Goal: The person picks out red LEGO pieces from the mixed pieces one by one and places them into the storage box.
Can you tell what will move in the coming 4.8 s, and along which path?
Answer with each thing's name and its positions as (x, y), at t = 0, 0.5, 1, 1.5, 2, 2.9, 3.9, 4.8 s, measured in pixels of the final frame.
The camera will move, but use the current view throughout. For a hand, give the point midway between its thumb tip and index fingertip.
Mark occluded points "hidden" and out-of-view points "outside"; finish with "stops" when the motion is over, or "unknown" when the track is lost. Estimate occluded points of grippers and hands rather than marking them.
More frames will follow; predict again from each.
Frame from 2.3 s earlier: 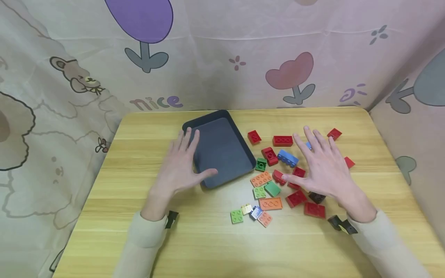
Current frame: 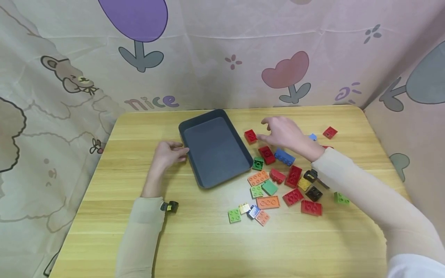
small red square LEGO brick: (251, 137) (251, 137) (251, 137) (249, 136) (249, 135) (249, 133) (244, 123) (223, 124)
right hand: (256, 130) (252, 130) (250, 135) (248, 135) (247, 137) (247, 134) (240, 124) (219, 126)

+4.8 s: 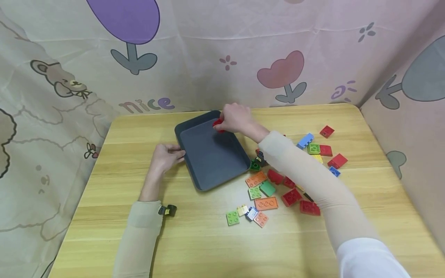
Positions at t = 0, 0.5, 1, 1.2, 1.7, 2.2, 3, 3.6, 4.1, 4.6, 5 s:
small red square LEGO brick: (219, 125) (208, 125) (195, 125) (193, 126) (186, 131) (183, 135) (183, 135) (185, 136) stops
right hand: (215, 128) (203, 126) (191, 127) (189, 128) (182, 133) (179, 136) (180, 137) (183, 134) (186, 130) (195, 126) (203, 122)

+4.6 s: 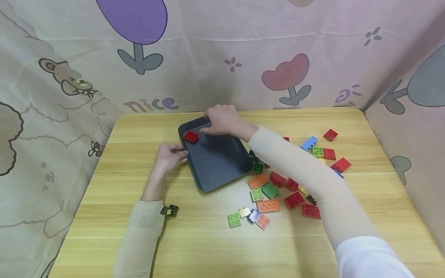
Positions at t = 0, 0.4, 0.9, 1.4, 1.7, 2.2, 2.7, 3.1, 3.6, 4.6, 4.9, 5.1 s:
long red LEGO brick: (286, 139) (286, 139) (286, 139) (286, 139) (286, 139) (286, 139) (286, 139) (279, 143) (279, 143) (278, 137) (275, 133) (271, 130)
right hand: (199, 126) (207, 123) (229, 120) (252, 122) (263, 129) (271, 138) (275, 142) (276, 143) (277, 144) (275, 139) (272, 134) (268, 131)

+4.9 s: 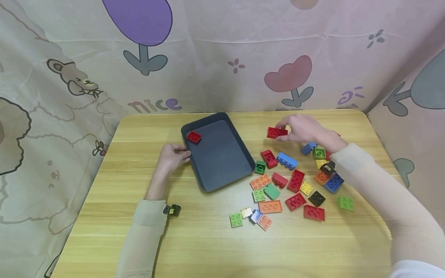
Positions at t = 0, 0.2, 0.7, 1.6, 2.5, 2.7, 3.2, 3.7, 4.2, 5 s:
long red LEGO brick: (277, 133) (274, 130) (261, 127) (236, 124) (215, 124) (212, 124) (209, 126) (205, 129) (204, 130) (203, 132)
right hand: (274, 135) (271, 132) (257, 130) (230, 126) (209, 126) (207, 127) (205, 128) (204, 131) (204, 131) (202, 134)

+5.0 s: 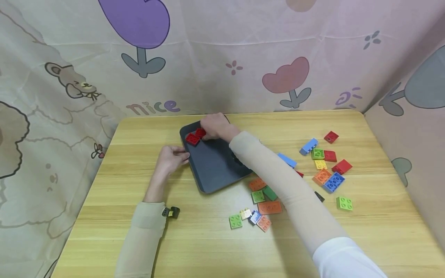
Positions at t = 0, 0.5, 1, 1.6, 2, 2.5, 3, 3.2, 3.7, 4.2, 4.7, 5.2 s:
right hand: (201, 136) (200, 136) (198, 136) (198, 132) (204, 129) (216, 128) (232, 128) (238, 129) (250, 138) (259, 149) (263, 158) (263, 159)

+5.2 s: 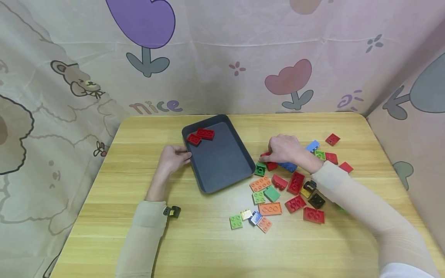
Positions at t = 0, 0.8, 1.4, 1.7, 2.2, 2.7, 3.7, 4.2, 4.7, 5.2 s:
red rectangular LEGO brick: (269, 161) (269, 161) (269, 158) (269, 156) (268, 151) (265, 147) (247, 141) (238, 136) (229, 132) (222, 129)
right hand: (265, 160) (264, 160) (264, 157) (264, 154) (261, 149) (257, 145) (239, 138) (229, 134) (222, 131) (215, 129)

